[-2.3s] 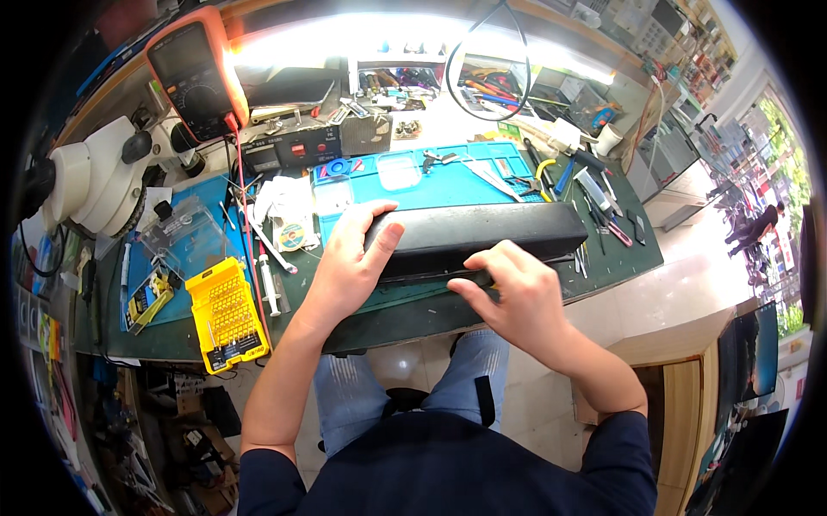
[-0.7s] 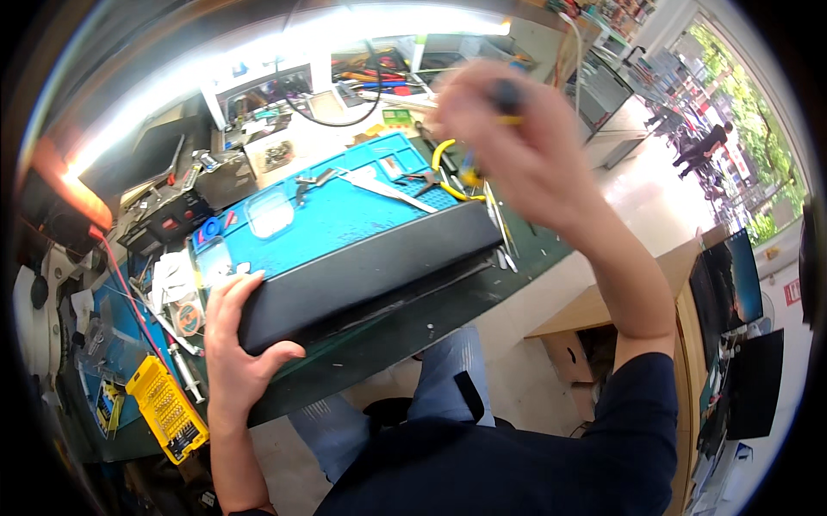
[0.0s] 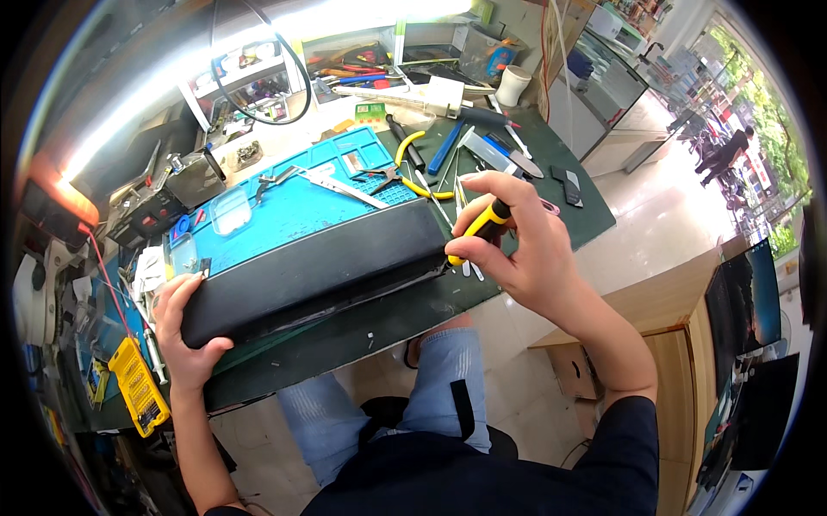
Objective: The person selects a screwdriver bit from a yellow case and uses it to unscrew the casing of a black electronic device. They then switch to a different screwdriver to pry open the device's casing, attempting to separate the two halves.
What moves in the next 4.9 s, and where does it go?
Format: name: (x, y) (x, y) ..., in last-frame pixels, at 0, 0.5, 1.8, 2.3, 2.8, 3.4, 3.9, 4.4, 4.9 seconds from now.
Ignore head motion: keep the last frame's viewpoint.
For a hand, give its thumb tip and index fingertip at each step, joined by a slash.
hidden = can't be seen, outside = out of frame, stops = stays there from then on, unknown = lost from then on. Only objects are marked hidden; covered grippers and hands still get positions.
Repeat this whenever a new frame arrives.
yellow and black screwdriver: (478, 231) (474, 230) (437, 233) (455, 233) (462, 242) (456, 239) stops
right hand: (449, 253)/(463, 180) (456, 249)/(464, 191) (449, 256)/(415, 191) (441, 257)/(426, 179) (444, 267)/(432, 186) (455, 257)/(427, 191) (463, 254)/(432, 188) (468, 247)/(434, 185) (439, 262)/(435, 175)

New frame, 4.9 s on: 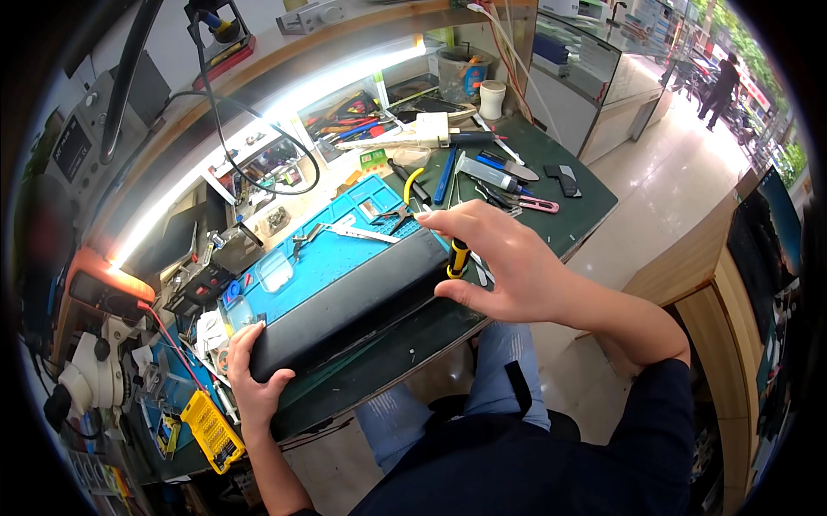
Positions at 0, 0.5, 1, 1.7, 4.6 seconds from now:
long black electronic device: (351, 303) (353, 302) (355, 304) (346, 309) (375, 272)
yellow and black screwdriver: (457, 258) (466, 252) (468, 283) (467, 280) hidden
left hand: (300, 372)/(257, 327) (300, 372)/(257, 326) (301, 371)/(258, 327) (308, 369)/(264, 325) outside
right hand: (449, 282)/(425, 216) (470, 270)/(435, 202) (469, 296)/(470, 281) (461, 281)/(466, 268) unknown

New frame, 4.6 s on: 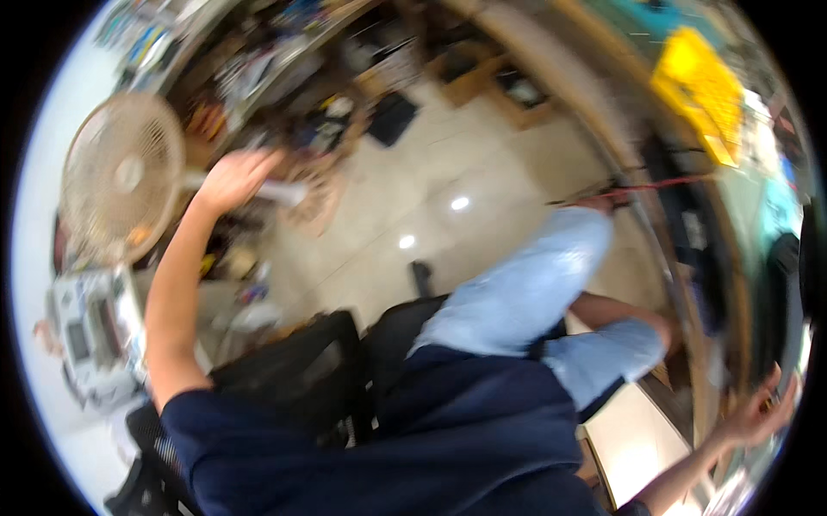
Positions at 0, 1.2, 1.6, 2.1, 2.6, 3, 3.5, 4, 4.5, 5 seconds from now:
long black electronic device: (787, 310) (748, 299) (751, 285) (752, 290) (749, 286) (748, 289) (750, 291) (743, 294) (733, 305) (740, 299)
yellow and black screwdriver: hidden hidden (799, 294) (799, 283) (798, 280) (800, 266) (801, 267) (800, 267) hidden (803, 265)
left hand: (265, 175)/(284, 154) (708, 230)/(752, 208) (709, 234)/(755, 190) (709, 240)/(757, 197) (704, 237)/(752, 198) (710, 243)/(749, 199) (707, 240)/(747, 195) (690, 231)/(728, 178) (674, 211)/(693, 135) (688, 213)/(702, 137)

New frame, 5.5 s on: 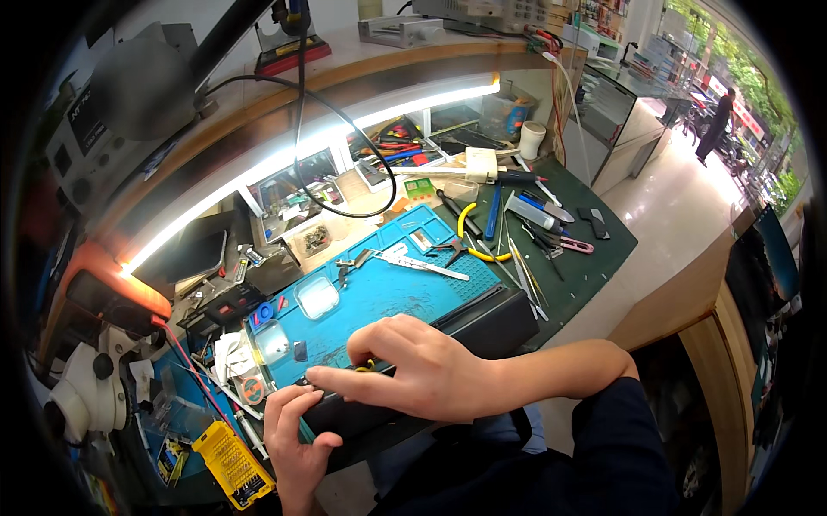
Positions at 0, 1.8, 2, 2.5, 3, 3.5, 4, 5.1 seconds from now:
long black electronic device: (426, 360) (407, 379) (401, 384) (398, 385) (417, 376) stops
yellow and black screwdriver: (363, 369) (372, 366) (369, 373) (380, 358) (405, 317) (463, 286) (472, 299) (466, 320)
left hand: (354, 437)/(314, 396) (336, 377)/(323, 366) (335, 378)/(324, 366) (341, 372)/(332, 363) (363, 366)/(362, 361) (358, 367)/(356, 364) (334, 352)/(334, 346) (366, 453)/(349, 384)
right hand: (369, 394)/(314, 376) (386, 374)/(331, 353) (377, 384)/(325, 359) (393, 366)/(348, 336) (409, 331)/(386, 275) (462, 298)/(458, 232) (472, 311)/(460, 259) (464, 331)/(464, 312)

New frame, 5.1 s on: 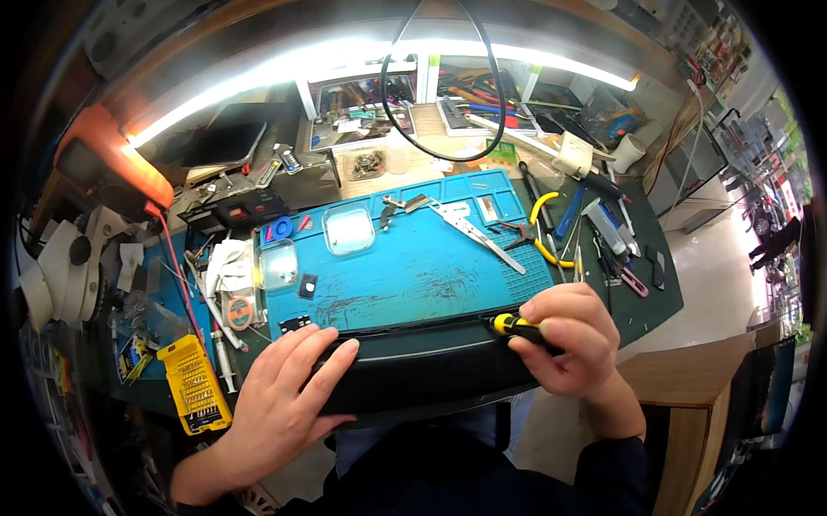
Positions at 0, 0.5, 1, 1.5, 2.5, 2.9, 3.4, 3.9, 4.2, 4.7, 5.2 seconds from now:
yellow and black screwdriver: (522, 330) (522, 328) (511, 324) (515, 321) (515, 333) (517, 334) (522, 330) (526, 326) (530, 328) (526, 335) (565, 328)
left hand: (343, 424)/(353, 348) (365, 408)/(354, 349) (366, 408)/(356, 345) (362, 407)/(359, 345) (378, 426)/(355, 346) (386, 415)/(371, 345) (389, 412)/(390, 338) (457, 320)/(464, 309) (468, 318)/(471, 311) (468, 314)/(468, 311) (471, 313)/(466, 306)
right hand: (510, 338)/(528, 323) (496, 354)/(518, 334) (505, 368)/(509, 335) (521, 336)/(515, 307) (510, 351)/(513, 324) (527, 339)/(525, 321) (507, 351)/(532, 307) (514, 345)/(529, 309) (517, 347)/(538, 317) (515, 342)/(528, 322) (549, 340)/(560, 306)

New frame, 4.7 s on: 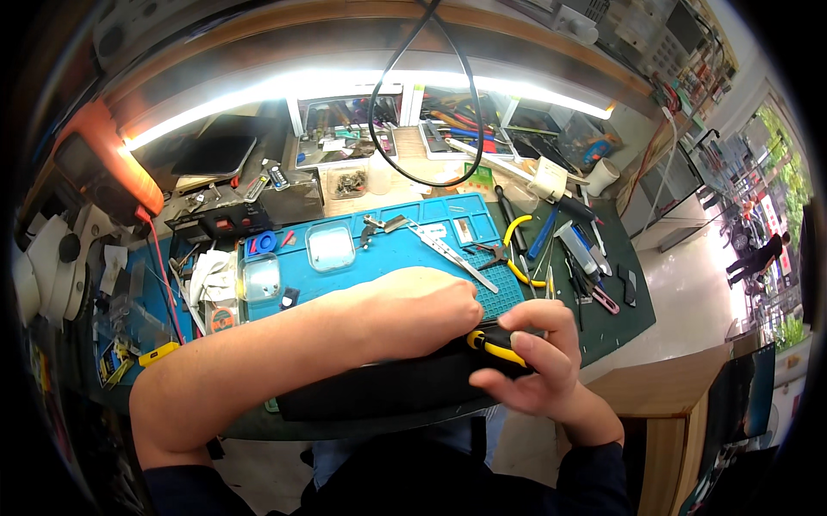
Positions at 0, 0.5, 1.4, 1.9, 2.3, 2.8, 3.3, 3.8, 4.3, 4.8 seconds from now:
yellow and black screwdriver: (499, 348) (536, 342) (579, 331) (580, 330) (573, 328) stops
left hand: (444, 329)/(443, 327) (447, 328)/(442, 322) (315, 240)/(319, 235) (404, 370)/(408, 319) (399, 429)/(436, 342) (396, 419)/(435, 345) (396, 420)/(434, 346) (398, 426)/(436, 345) (436, 419)/(436, 348) (505, 320)/(505, 311)
right hand: (489, 355)/(500, 336) (521, 353)/(531, 321) (568, 333)/(632, 303) (567, 331)/(626, 302) (554, 321)/(599, 303) (560, 335)/(596, 298) (559, 345)/(591, 303) (555, 350)/(588, 304) (561, 336)/(595, 305) (564, 332)/(596, 300)

